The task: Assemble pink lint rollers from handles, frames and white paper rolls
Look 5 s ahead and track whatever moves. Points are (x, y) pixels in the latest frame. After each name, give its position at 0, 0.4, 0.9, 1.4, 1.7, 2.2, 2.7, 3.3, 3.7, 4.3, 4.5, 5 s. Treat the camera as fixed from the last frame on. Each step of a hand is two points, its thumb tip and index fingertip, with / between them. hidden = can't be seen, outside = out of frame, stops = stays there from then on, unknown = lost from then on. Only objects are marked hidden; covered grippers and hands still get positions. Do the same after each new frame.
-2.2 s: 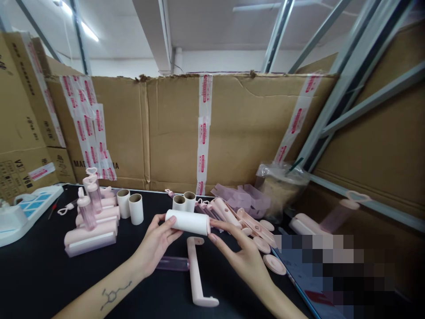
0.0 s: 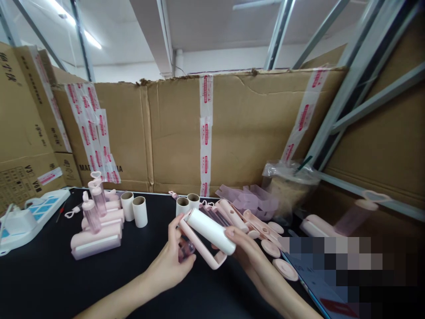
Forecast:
white paper roll: (212, 231) (211, 235) (197, 242) (196, 241) (197, 249) (198, 249) (198, 249) (196, 246) (190, 261) (194, 263) (194, 266) (187, 262)
pink roller frame with purple handle: (197, 245) (196, 249) (192, 261) (191, 257) (192, 265) (192, 267) (193, 267) (191, 266) (192, 282) (191, 293) (191, 296) (180, 284)
left hand: (196, 256)/(183, 215) (192, 238)/(180, 222) (189, 230)/(186, 226) (187, 230)/(185, 227) (190, 233)/(187, 235) (190, 236)/(186, 236) (191, 236)/(187, 236) (191, 235)/(187, 231) (196, 252)/(186, 249) (207, 280)/(195, 272) (206, 285)/(194, 274) (199, 275)/(191, 259)
right hand: (227, 229)/(221, 236) (225, 226)/(220, 246) (218, 240)/(207, 239) (216, 238)/(213, 253) (217, 245)/(210, 256) (216, 244)/(215, 254) (215, 242)/(216, 257) (214, 241)/(212, 253) (207, 246)/(207, 258) (205, 252)/(205, 265) (204, 255)/(208, 266) (201, 276)/(192, 246)

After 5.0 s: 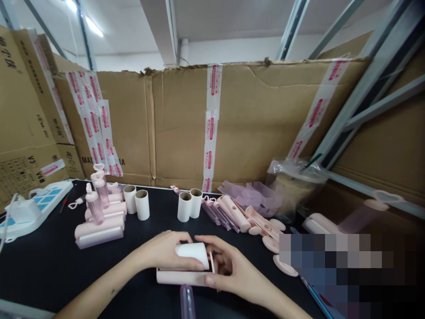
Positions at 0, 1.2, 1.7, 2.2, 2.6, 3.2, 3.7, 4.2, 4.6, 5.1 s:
white paper roll: (189, 255) (190, 258) (210, 214) (214, 221) (216, 224) (217, 235) (220, 242) (225, 252) (210, 265) (190, 242)
pink roller frame with purple handle: (185, 277) (187, 277) (203, 223) (204, 228) (205, 230) (203, 233) (208, 239) (213, 247) (202, 247) (190, 229)
translucent purple roller cover: hidden hidden (236, 188) (236, 191) (234, 184) (242, 237) (239, 246) (234, 256) (217, 278) (190, 253)
left hand: (202, 268)/(194, 252) (196, 254)/(197, 233) (199, 240)/(190, 235) (192, 237)/(188, 233) (192, 239)/(189, 234) (187, 232)/(191, 224) (192, 238)/(196, 228) (197, 248)/(200, 236) (181, 231)/(180, 216) (176, 248)/(178, 220)
right hand: (204, 270)/(195, 240) (206, 273)/(205, 253) (224, 222)/(227, 220) (238, 200)/(241, 190) (240, 184)/(244, 178) (236, 204)/(229, 204) (232, 210)/(223, 209) (228, 219)/(221, 217) (226, 254)/(212, 234) (206, 250)/(199, 223)

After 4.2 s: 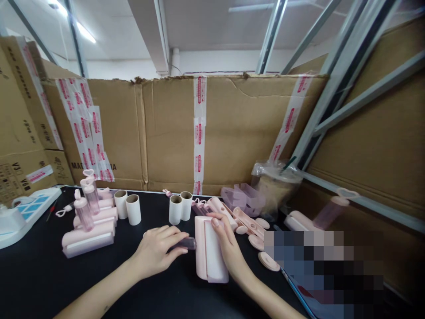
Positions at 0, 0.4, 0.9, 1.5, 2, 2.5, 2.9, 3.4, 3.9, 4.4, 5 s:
white paper roll: (211, 250) (196, 263) (177, 241) (91, 266) (84, 246) stops
pink roller frame with purple handle: (201, 246) (189, 247) (178, 230) (91, 254) (84, 238) stops
translucent purple roller cover: (218, 253) (202, 274) (177, 252) (93, 273) (85, 252) stops
purple handle with heart loop: hidden hidden hidden hidden hidden hidden hidden (211, 219) (195, 243) (182, 231) (180, 236)
pink roller frame: (222, 214) (222, 214) (222, 214) (222, 214) (222, 214) (222, 214) (222, 214) (222, 212) (224, 200) (202, 223) (201, 228)
left hand: (185, 249)/(189, 237) (169, 232)/(169, 218) (165, 249)/(167, 222) (73, 264)/(71, 248) (69, 243)/(70, 230) unknown
right hand: (213, 219)/(208, 218) (210, 251)/(199, 233) (192, 249)/(187, 224) (103, 278)/(112, 239) (91, 258)/(108, 224) (203, 210)/(199, 211) (223, 209)/(223, 210) (225, 213)/(226, 210) (224, 206)/(227, 199) (205, 227)/(194, 220) (201, 238)/(194, 216)

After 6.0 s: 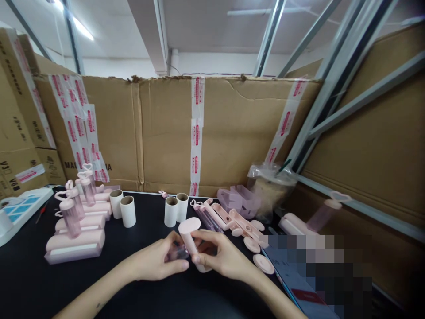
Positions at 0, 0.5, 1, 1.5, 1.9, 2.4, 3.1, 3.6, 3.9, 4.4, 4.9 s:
purple handle with heart loop: (176, 253) (175, 250) (163, 260) (159, 260) (133, 253) stops
pink roller frame: (190, 242) (192, 241) (176, 267) (172, 269) stops
white paper roll: (171, 212) (171, 212) (171, 212) (171, 212) (171, 212) (170, 214) (180, 242) (177, 243) (177, 243) (161, 217) (168, 223)
pink round end cap: hidden hidden hidden (252, 245) (250, 244) (237, 233) (197, 233) (194, 236) (192, 237) (143, 209) hidden
left hand: (185, 258)/(185, 248) (186, 254)/(183, 242) (167, 267)/(168, 262) (169, 249)/(165, 239) (169, 220)/(163, 202) (169, 217)/(165, 207) (182, 251)/(183, 232) (182, 250)/(180, 233) (181, 252)/(181, 229) (159, 212)/(148, 200) (164, 214)/(162, 206)
right hand: (191, 260)/(181, 237) (201, 246)/(193, 225) (223, 215)/(219, 215) (246, 230)/(246, 231) (255, 246)/(248, 240) (239, 237)/(233, 236) (200, 231)/(194, 221) (197, 237)/(187, 217) (196, 236)/(186, 216) (256, 258)/(248, 252) (246, 244)/(235, 233)

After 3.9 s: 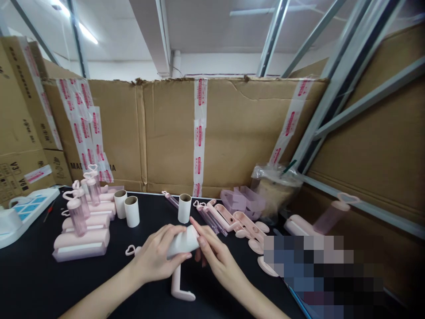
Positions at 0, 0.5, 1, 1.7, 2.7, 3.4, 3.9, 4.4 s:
purple handle with heart loop: (137, 252) (137, 252) (137, 252) (137, 252) (161, 258) (165, 268) (164, 270) (179, 293)
pink roller frame: (177, 276) (177, 276) (177, 276) (177, 276) (177, 276) (190, 244) (185, 240) (185, 259)
white paper roll: (181, 242) (166, 216) (173, 222) (179, 228) (211, 219) (207, 226) (195, 223) (185, 237)
pink round end cap: (196, 237) (147, 208) hidden hidden hidden hidden hidden hidden
pink round end cap: (256, 246) (256, 246) (253, 253) (198, 230) hidden hidden hidden hidden
left hand: (185, 251)/(185, 229) (163, 212)/(152, 199) (167, 214)/(166, 206) (172, 219)/(173, 217) (164, 268)/(174, 224) (188, 257)/(178, 220) (190, 252)/(174, 225) (179, 227)/(180, 228)
right hand: (200, 236)/(190, 216) (260, 259)/(252, 254) (251, 245)/(239, 234) (203, 228)/(197, 215) (226, 219)/(221, 216) (224, 225)/(227, 229) (215, 227)/(211, 231) (205, 233)/(199, 227)

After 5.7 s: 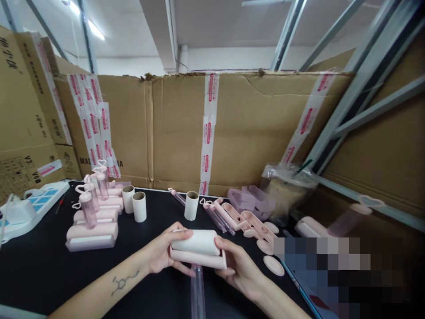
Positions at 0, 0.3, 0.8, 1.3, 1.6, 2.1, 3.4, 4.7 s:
purple handle with heart loop: (198, 292) (198, 296) (189, 287) (180, 288) (190, 286) (183, 230) (178, 219) (185, 231)
pink roller frame: (198, 259) (198, 259) (192, 249) (190, 253) (195, 251) (197, 224) (192, 219) (200, 235)
white paper roll: (195, 242) (196, 242) (189, 233) (189, 236) (195, 234) (206, 216) (205, 217) (214, 236)
translucent purple roller cover: hidden hidden hidden hidden hidden (245, 197) (288, 186) (234, 242)
left hand: (191, 230)/(185, 235) (191, 230)/(184, 234) (190, 229)/(183, 226) (191, 232)/(184, 226) (188, 227)/(183, 216) (191, 241)/(188, 235) (180, 223)/(181, 211) (187, 234)/(189, 223)
right hand: (211, 238)/(208, 238) (211, 238)/(207, 240) (208, 242)/(206, 238) (210, 255)/(212, 243) (212, 240)/(213, 232) (228, 210)/(226, 210) (303, 192)/(321, 170) (236, 214)/(230, 210)

